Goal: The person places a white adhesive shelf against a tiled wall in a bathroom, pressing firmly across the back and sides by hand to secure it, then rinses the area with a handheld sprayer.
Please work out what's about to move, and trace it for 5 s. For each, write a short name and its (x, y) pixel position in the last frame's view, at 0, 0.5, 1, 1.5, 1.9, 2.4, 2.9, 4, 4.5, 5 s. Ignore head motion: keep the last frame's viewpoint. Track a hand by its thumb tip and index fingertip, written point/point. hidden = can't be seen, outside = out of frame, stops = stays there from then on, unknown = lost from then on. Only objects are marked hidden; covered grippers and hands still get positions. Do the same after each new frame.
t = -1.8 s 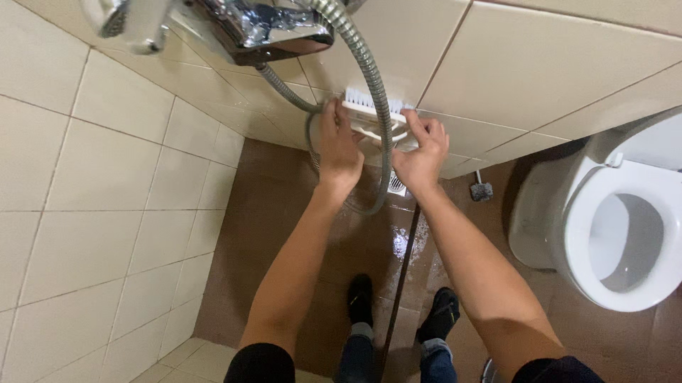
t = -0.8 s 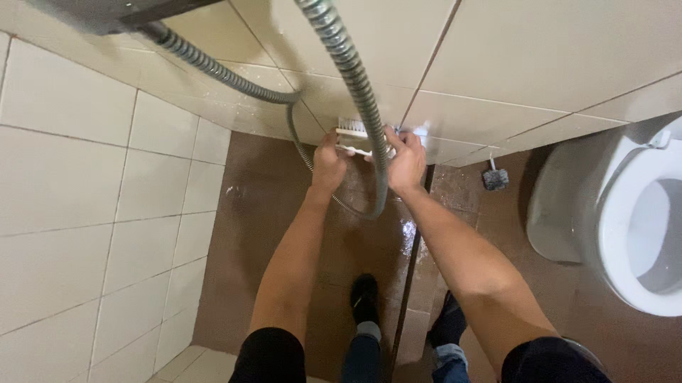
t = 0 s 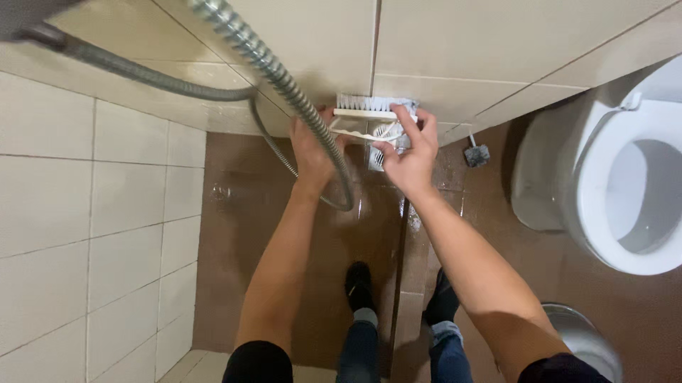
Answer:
white scrub brush with handle: (369, 117) (376, 137) (492, 99) (541, 93) (466, 120) (440, 136) (512, 117) hidden hidden hidden
left hand: (352, 133)/(335, 109) (335, 146)/(332, 126) (366, 162)/(336, 148) (507, 118)/(495, 75) (437, 136)/(431, 112) (426, 149)/(417, 127) (474, 134)/(472, 101) unknown
right hand: (376, 142)/(393, 108) (380, 154)/(396, 127) (491, 131)/(541, 90) (530, 128)/(610, 77) (464, 142)/(506, 108) (438, 154)/(466, 128) (508, 144)/(561, 106) unknown

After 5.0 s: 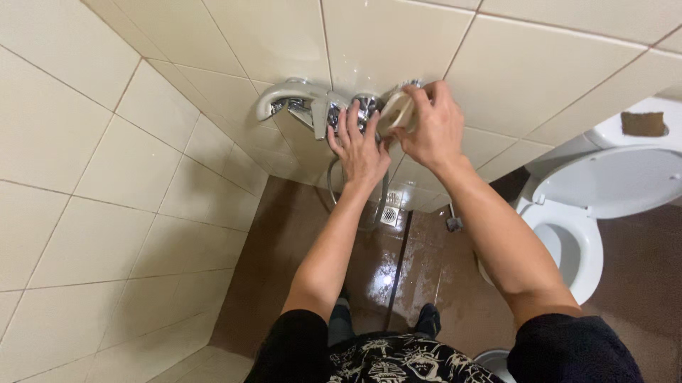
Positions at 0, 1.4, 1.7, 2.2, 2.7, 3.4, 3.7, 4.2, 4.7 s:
white scrub brush with handle: (399, 110) (397, 113) (468, 127) (611, 163) (554, 147) (428, 110) (491, 104) (667, 133) (613, 129)
left hand: (385, 145)/(377, 117) (371, 131)/(359, 95) (442, 143)/(433, 111) (576, 176)/(575, 145) (521, 159)/(525, 126) (398, 126)/(395, 89) (459, 125)/(446, 85) (622, 152)/(619, 111) (574, 146)/(582, 103)
right hand: (393, 133)/(404, 91) (389, 130)/(430, 114) (463, 148)/(509, 129) (596, 186)/(663, 162) (545, 169)/(598, 148) (426, 131)/(471, 108) (486, 130)/(547, 102) (649, 158)/outside (593, 156)/(672, 138)

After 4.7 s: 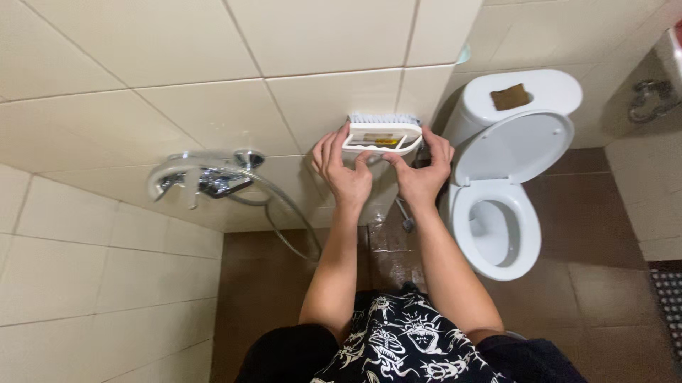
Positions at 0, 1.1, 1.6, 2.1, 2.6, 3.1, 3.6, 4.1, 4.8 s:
white scrub brush with handle: (382, 134) (354, 144) (449, 143) (406, 141) (302, 154) (297, 150) (395, 146) (404, 152) (284, 166)
left hand: (367, 152)/(347, 126) (341, 163)/(321, 142) (433, 162)/(417, 137) (391, 161)/(374, 137) (292, 166)/(270, 150) (290, 164)/(269, 147) (380, 161)/(362, 145) (387, 170)/(375, 151) (271, 180)/(254, 165)
right hand: (383, 155)/(420, 128) (358, 163)/(393, 134) (450, 161)/(489, 136) (409, 161)/(445, 134) (306, 172)/(335, 146) (302, 168)/(328, 142) (396, 164)/(427, 137) (406, 170)/(435, 146) (286, 181)/(312, 159)

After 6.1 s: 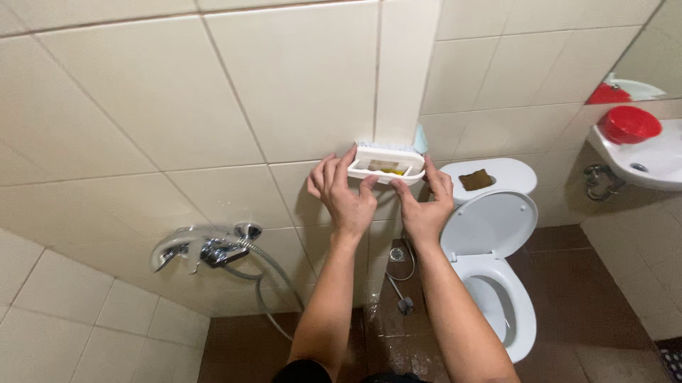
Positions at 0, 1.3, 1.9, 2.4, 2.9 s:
white scrub brush with handle: (387, 163) (305, 174) (376, 165) (271, 184) (244, 194)
left hand: (374, 176)/(354, 149) (294, 183)/(272, 167) (364, 175)/(346, 150) (262, 194)/(245, 178) (237, 209)/(215, 188)
right hand: (392, 182)/(425, 156) (310, 193)/(339, 158) (378, 186)/(409, 161) (276, 208)/(304, 179) (249, 214)/(270, 181)

